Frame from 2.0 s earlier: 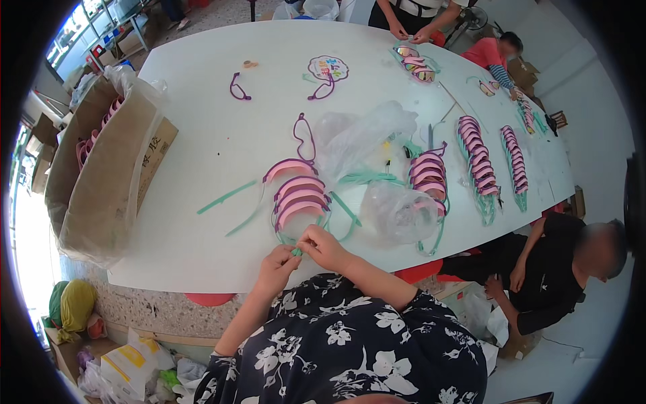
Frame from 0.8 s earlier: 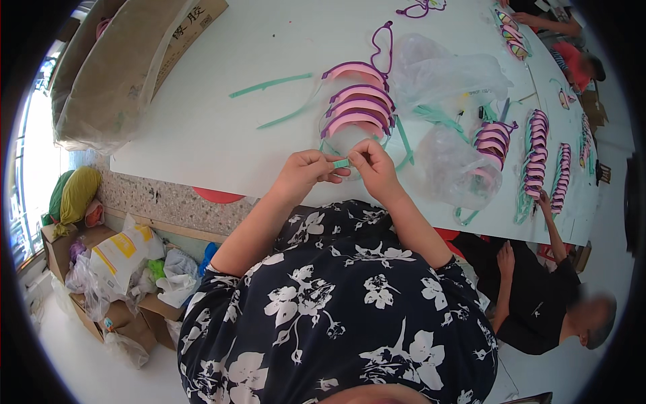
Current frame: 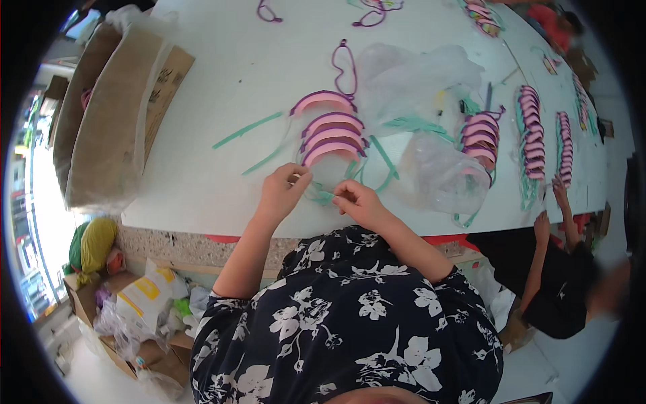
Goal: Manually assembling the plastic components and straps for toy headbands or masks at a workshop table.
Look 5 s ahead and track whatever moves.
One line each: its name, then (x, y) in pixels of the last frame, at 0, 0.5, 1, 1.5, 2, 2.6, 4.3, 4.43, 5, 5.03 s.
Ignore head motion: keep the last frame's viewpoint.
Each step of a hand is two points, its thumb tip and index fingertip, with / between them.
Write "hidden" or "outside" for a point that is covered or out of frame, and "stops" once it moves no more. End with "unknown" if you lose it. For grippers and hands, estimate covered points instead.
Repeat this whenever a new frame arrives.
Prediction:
pink and purple goggles with green strap: (332, 150) (333, 154) (341, 154) (319, 147) (335, 151) stops
left hand: (309, 178)/(308, 177) (405, 126)/(410, 124) (372, 102)/(370, 93) (396, 120)/(395, 113) (333, 178)/(334, 168) (315, 180)/(318, 175) (321, 188)/(320, 178) (318, 184)/(317, 175) (325, 191)/(324, 178) (325, 192)/(325, 179)
right hand: (335, 202)/(337, 197) (342, 209)/(346, 207) (344, 210)/(348, 207) (344, 206)/(348, 203) (350, 189)/(354, 187) (332, 194)/(339, 191) stops

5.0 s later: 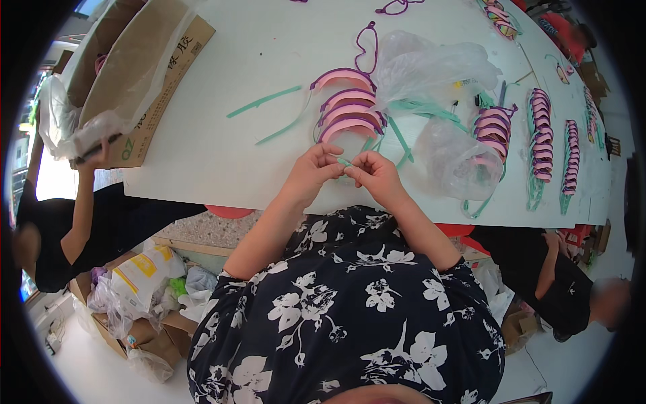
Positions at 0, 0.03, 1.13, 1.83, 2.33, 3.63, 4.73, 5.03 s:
left hand: (340, 166)/(340, 153) (340, 166)/(340, 154) (342, 153)/(343, 157) (349, 159)/(346, 156) (349, 160)/(347, 158) (329, 175)/(331, 170) (343, 184)/(345, 174) (339, 182)/(342, 170)
right hand: (348, 171)/(353, 167) (348, 171)/(353, 166) (349, 167)/(353, 156) (362, 155)/(358, 146) (354, 166)/(358, 157) (343, 204)/(342, 188) (397, 178)/(401, 168) (402, 180)/(403, 173)

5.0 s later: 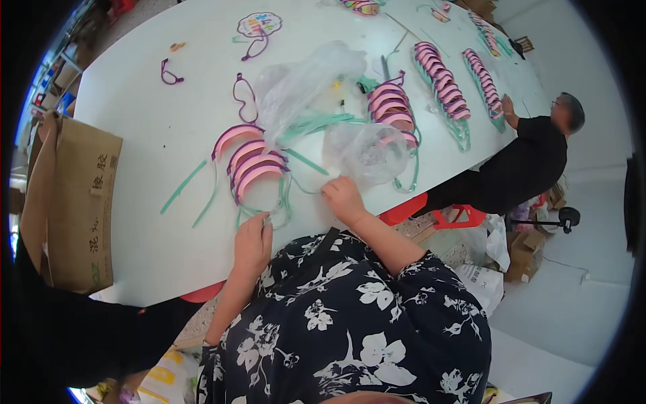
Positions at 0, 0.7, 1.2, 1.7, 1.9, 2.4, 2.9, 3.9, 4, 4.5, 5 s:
left hand: (269, 227)/(267, 215) (260, 212)/(261, 200) (268, 205)/(271, 195) (276, 206)/(278, 197) (279, 208)/(279, 201) (283, 214)/(283, 205) (280, 209)/(280, 198) (281, 207)/(281, 200) (285, 210)/(284, 205) (281, 207)/(279, 206) (280, 210)/(278, 208)
right hand: (328, 196)/(325, 189) (281, 204)/(276, 203) (291, 200)/(287, 198) (288, 199)/(282, 196) (289, 200)/(293, 199) (288, 209)/(297, 213) (296, 190)/(290, 199) (296, 187)/(292, 196) (294, 191)/(293, 198) (297, 119)/(299, 115) (293, 124)/(297, 118)

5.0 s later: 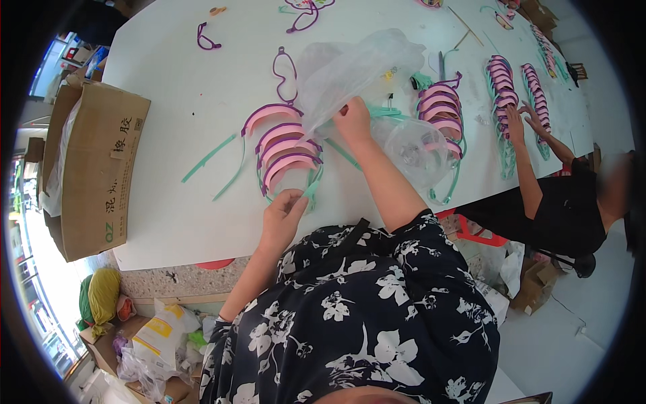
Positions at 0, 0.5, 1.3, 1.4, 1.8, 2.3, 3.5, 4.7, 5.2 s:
left hand: (305, 201)/(302, 198) (306, 201)/(307, 192) (305, 201)/(306, 191) (305, 201)/(307, 191) (306, 200)/(309, 188) (312, 204)/(309, 193) (293, 190)/(291, 184) (316, 218)/(312, 206) (276, 195)/(272, 188)
right hand: (333, 109)/(339, 103) (327, 169)/(327, 165) (331, 183)/(325, 178) (329, 184)/(324, 179) (325, 187)/(320, 183) (318, 194)/(318, 193) (299, 198)/(303, 192) (317, 196)/(315, 191) (298, 108)/(297, 103)

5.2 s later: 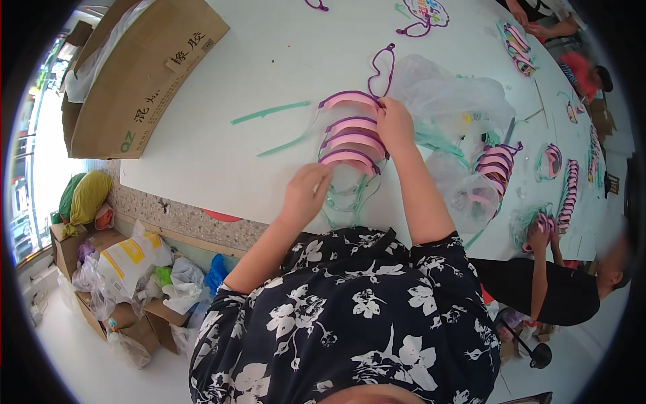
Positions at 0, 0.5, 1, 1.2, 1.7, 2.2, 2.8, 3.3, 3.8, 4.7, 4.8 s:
pink and purple goggles with green strap: (351, 99) (349, 101) (344, 181) (347, 167) (347, 150) (352, 155) (355, 156) (353, 157) (348, 154) stops
small clear bag of buckles: (464, 192) (464, 192) (464, 192) (464, 192) (464, 192) (461, 196) (448, 194) (450, 196) stops
left hand: (329, 180)/(329, 171) (298, 143)/(284, 122) (305, 198)/(303, 182) (288, 200)/(286, 183) (298, 223)/(305, 205) (335, 207)/(338, 202) (339, 209)/(343, 201) (333, 207)/(336, 199) (342, 204)/(346, 195) (338, 187)/(341, 183) (338, 187)/(342, 183)
right hand: (381, 107)/(381, 102) (387, 114)/(389, 107) (374, 196)/(376, 189) (371, 178)/(375, 173) (367, 158)/(372, 153) (455, 204)/(463, 201) (446, 195)/(453, 195) (456, 209)/(459, 201) (379, 191)/(369, 189) (370, 169)/(365, 173) (370, 169)/(366, 174)

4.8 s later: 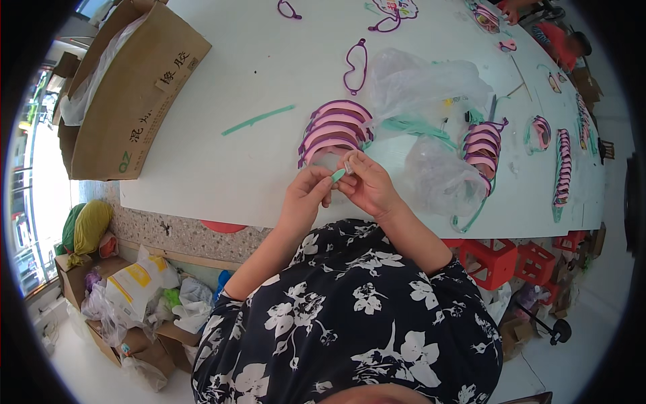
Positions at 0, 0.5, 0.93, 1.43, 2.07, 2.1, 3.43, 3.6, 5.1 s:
pink and purple goggles with green strap: (331, 146) (331, 147) (331, 147) (331, 147) (330, 148) (330, 148) (322, 140) (318, 143) (322, 157)
large clear plastic bag: (426, 86) (426, 86) (426, 86) (426, 86) (426, 86) (426, 86) (426, 85) (423, 85) (412, 94)
left hand: (328, 180)/(331, 176) (328, 177)/(329, 174) (335, 189)/(333, 200) (329, 191)/(326, 204) (325, 186)/(320, 198) (325, 185)/(320, 197) (393, 116)/(393, 112) (391, 103)/(390, 99) (304, 176)/(304, 166)
right hand: (356, 158)/(352, 163) (344, 171)/(344, 171) (346, 176)/(347, 174) (345, 178)/(347, 175) (349, 173)/(349, 172) (349, 173)/(349, 172) (346, 207)/(349, 202) (351, 204)/(354, 199) (341, 173)/(345, 175)

